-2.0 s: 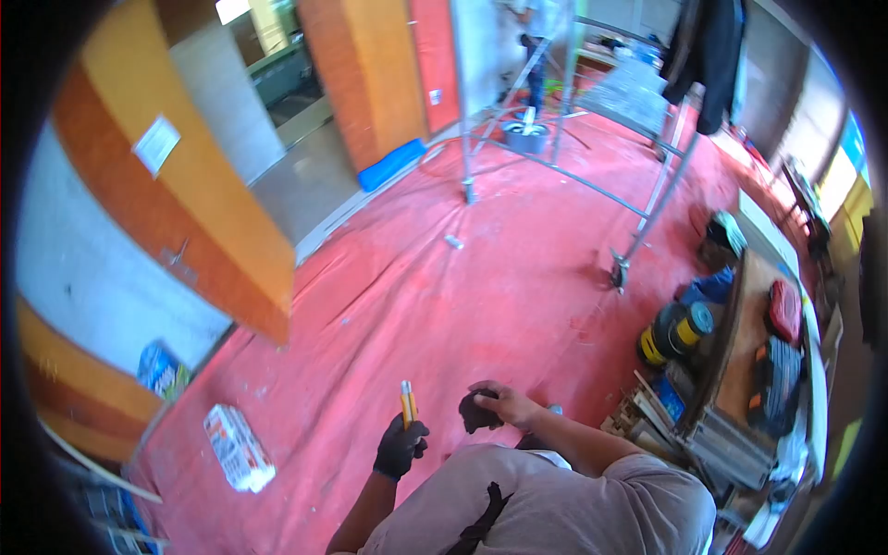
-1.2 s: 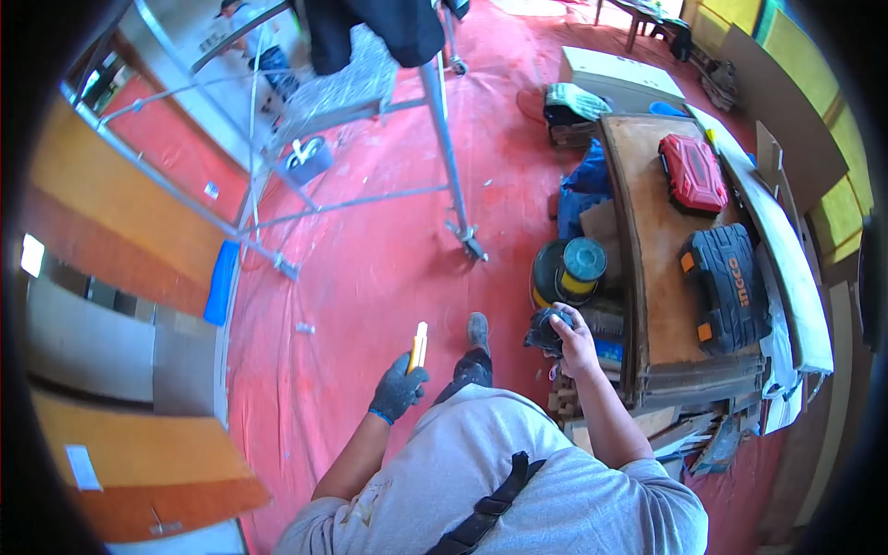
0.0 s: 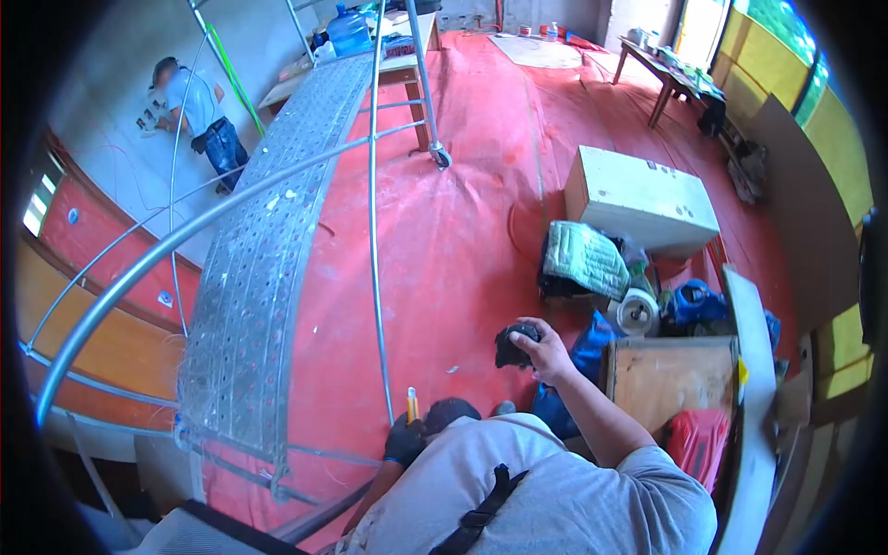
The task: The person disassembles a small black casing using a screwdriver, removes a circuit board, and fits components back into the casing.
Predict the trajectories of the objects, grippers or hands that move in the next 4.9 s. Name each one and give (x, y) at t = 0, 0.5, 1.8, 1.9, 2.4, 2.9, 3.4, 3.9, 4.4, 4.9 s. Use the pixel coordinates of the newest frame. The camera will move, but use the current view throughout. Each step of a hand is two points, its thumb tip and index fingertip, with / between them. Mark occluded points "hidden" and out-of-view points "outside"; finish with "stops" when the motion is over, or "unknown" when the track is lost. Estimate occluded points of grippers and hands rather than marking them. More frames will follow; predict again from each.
yellow utility knife: (412, 407) (421, 222) (453, 45) (449, 39) (423, 30) (408, 34) stops
black tape measure with strap: (516, 345) (522, 182) (485, 12) (483, 10) (468, 0) (432, 13) (418, 18) stops
left hand: (420, 420)/(421, 419) (424, 222)/(425, 224) (458, 42)/(457, 43) (455, 37)/(453, 38) (431, 28)/(429, 28) (415, 28)/(407, 31) (419, 13)/(413, 12) (431, 7)/(428, 6) stops
right hand: (512, 335)/(518, 323) (520, 172)/(525, 175) (489, 10)/(487, 13) (487, 8)/(485, 11) (472, 1)/(467, 0) (432, 12)/(430, 15) (422, 18)/(419, 19) outside outside outside

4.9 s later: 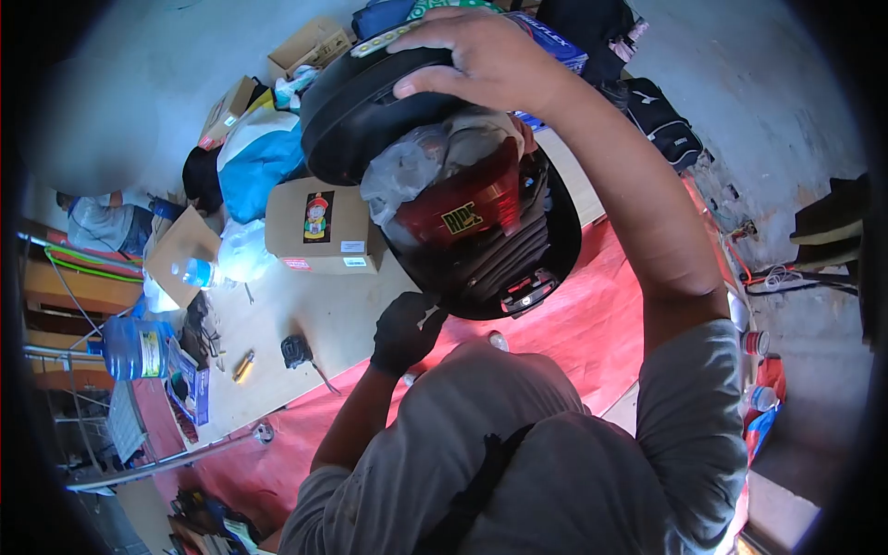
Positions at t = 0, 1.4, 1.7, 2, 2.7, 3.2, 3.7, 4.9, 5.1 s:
black tape measure with strap: (296, 351) (290, 354) (289, 353) (293, 347) (277, 339) (270, 331) (264, 361) (237, 385) (220, 390)
black motorcycle top box: (455, 187) (458, 209) stops
left hand: (442, 313)/(437, 299) (299, 372)/(270, 352) (292, 371)/(280, 349) (294, 368)/(288, 344) (271, 351)/(275, 347) (265, 338)/(276, 339) (249, 365)/(262, 371) (234, 395)/(227, 379) (204, 391)/(198, 376)
right hand: (401, 95)/(396, 42) (385, 363)/(387, 328) (306, 369)/(301, 337) (293, 364)/(294, 338) (282, 351)/(272, 329) (263, 346)/(263, 334) (260, 367)/(260, 350) (231, 395)/(233, 387) (216, 399)/(216, 400)

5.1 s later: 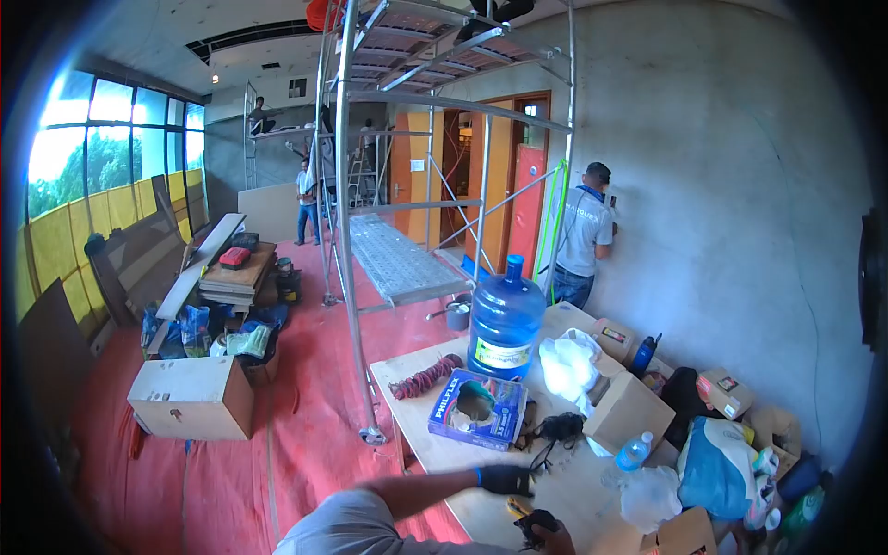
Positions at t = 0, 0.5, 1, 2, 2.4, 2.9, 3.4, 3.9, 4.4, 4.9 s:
black tape measure with strap: (538, 526) outside outside (568, 552) (569, 553) (613, 502) (607, 491) (612, 498) (628, 500) (614, 501)
left hand: (525, 496)/(537, 480) (560, 46)/(520, 2) (627, 35)/outside (517, 64)/(489, 41) (521, 99)/(528, 86) (522, 521)/(520, 498) (501, 554)/(506, 529) stops
right hand: (533, 527)/(528, 524) outside (576, 553)/(572, 547) (570, 552)/(568, 546) (569, 551)/(566, 545) (608, 510)/(623, 489) (607, 504)/(617, 477) (621, 511)/(617, 481) (643, 511)/(628, 481) (628, 509)/(617, 483)

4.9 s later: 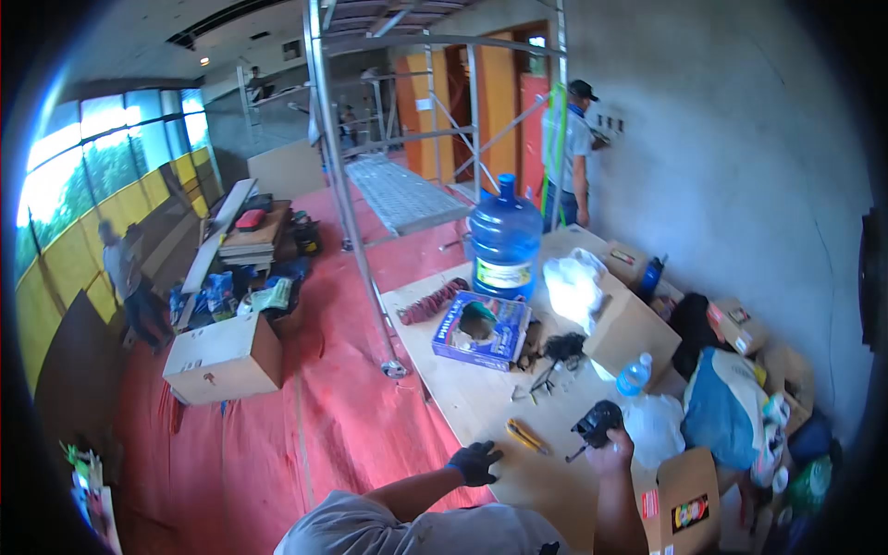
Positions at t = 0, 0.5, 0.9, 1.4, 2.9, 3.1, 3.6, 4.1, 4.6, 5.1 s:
black tape measure with strap: (599, 423) (588, 433) (583, 432) (541, 435) (568, 454) (567, 454) (563, 456) (560, 477) stops
left hand: (495, 478)/(501, 452) (493, 479)/(499, 452) (491, 480)/(498, 453) (407, 417)/(426, 417) (507, 454)/(514, 445) (506, 445)/(512, 445) (503, 453)/(506, 459) (488, 451)/(497, 452) stops
right hand: (613, 434)/(604, 403) (601, 436)/(594, 415) (595, 425)/(584, 420) (552, 427)/(538, 422) (582, 439)/(568, 444) (583, 436)/(565, 444) (575, 439)/(564, 445) (562, 467)/(566, 467) stops

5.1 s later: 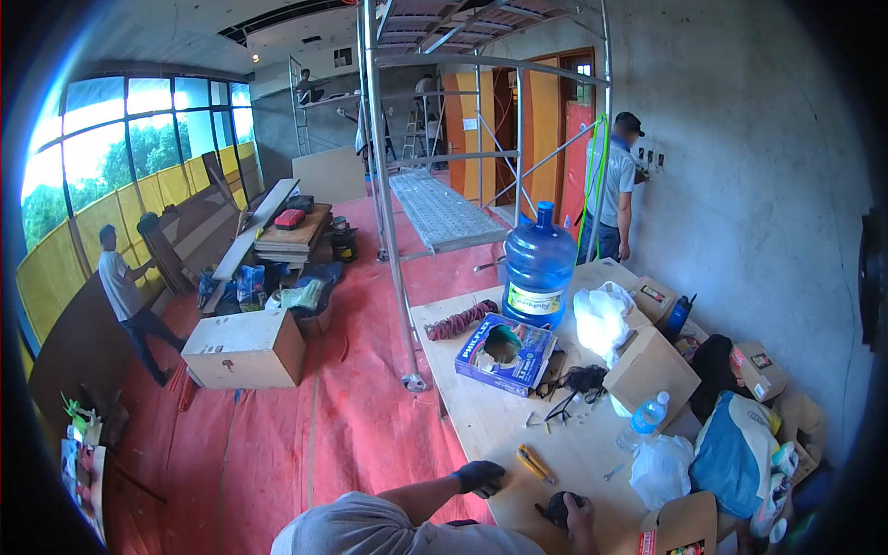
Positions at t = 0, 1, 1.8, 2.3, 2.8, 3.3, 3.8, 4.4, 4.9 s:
black-handled screwdriver: hidden hidden hidden hidden hidden (513, 418) (507, 451) (501, 465) (514, 474)
left hand: (499, 474)/(506, 479) (472, 374)/(477, 375) (445, 223)/(455, 221) unknown

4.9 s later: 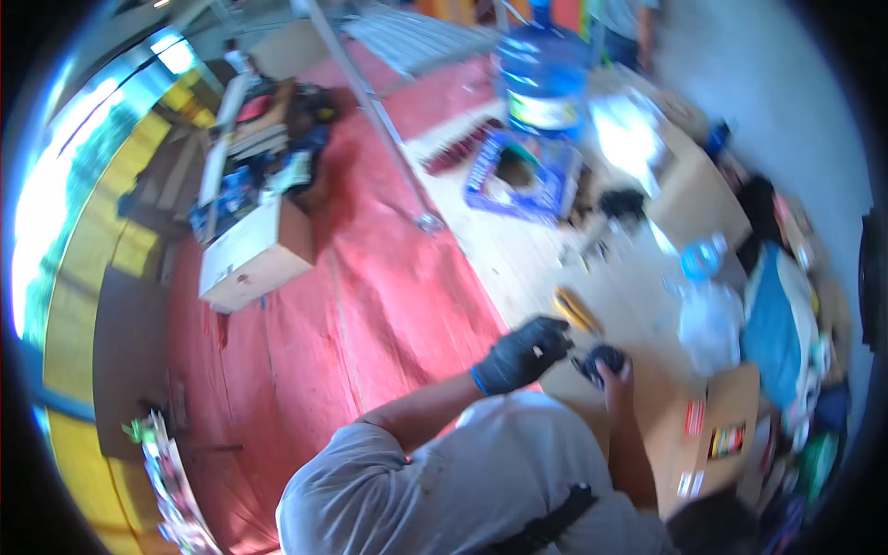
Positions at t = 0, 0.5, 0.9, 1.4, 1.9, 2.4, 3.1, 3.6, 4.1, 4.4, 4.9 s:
black-handled screwdriver: (555, 347) (565, 347) (567, 348) (576, 359) (580, 353) (593, 331) hidden hidden hidden hidden hidden
left hand: (560, 353)/(565, 333) (566, 346)/(568, 321) (563, 361)/(565, 346) (561, 381)/(573, 361) (568, 371)/(583, 349) (592, 330)/(606, 297) (603, 344)/(620, 314) (611, 349)/(634, 325) (627, 349)/(656, 329) (647, 362)/(676, 345) (644, 364)/(672, 346)

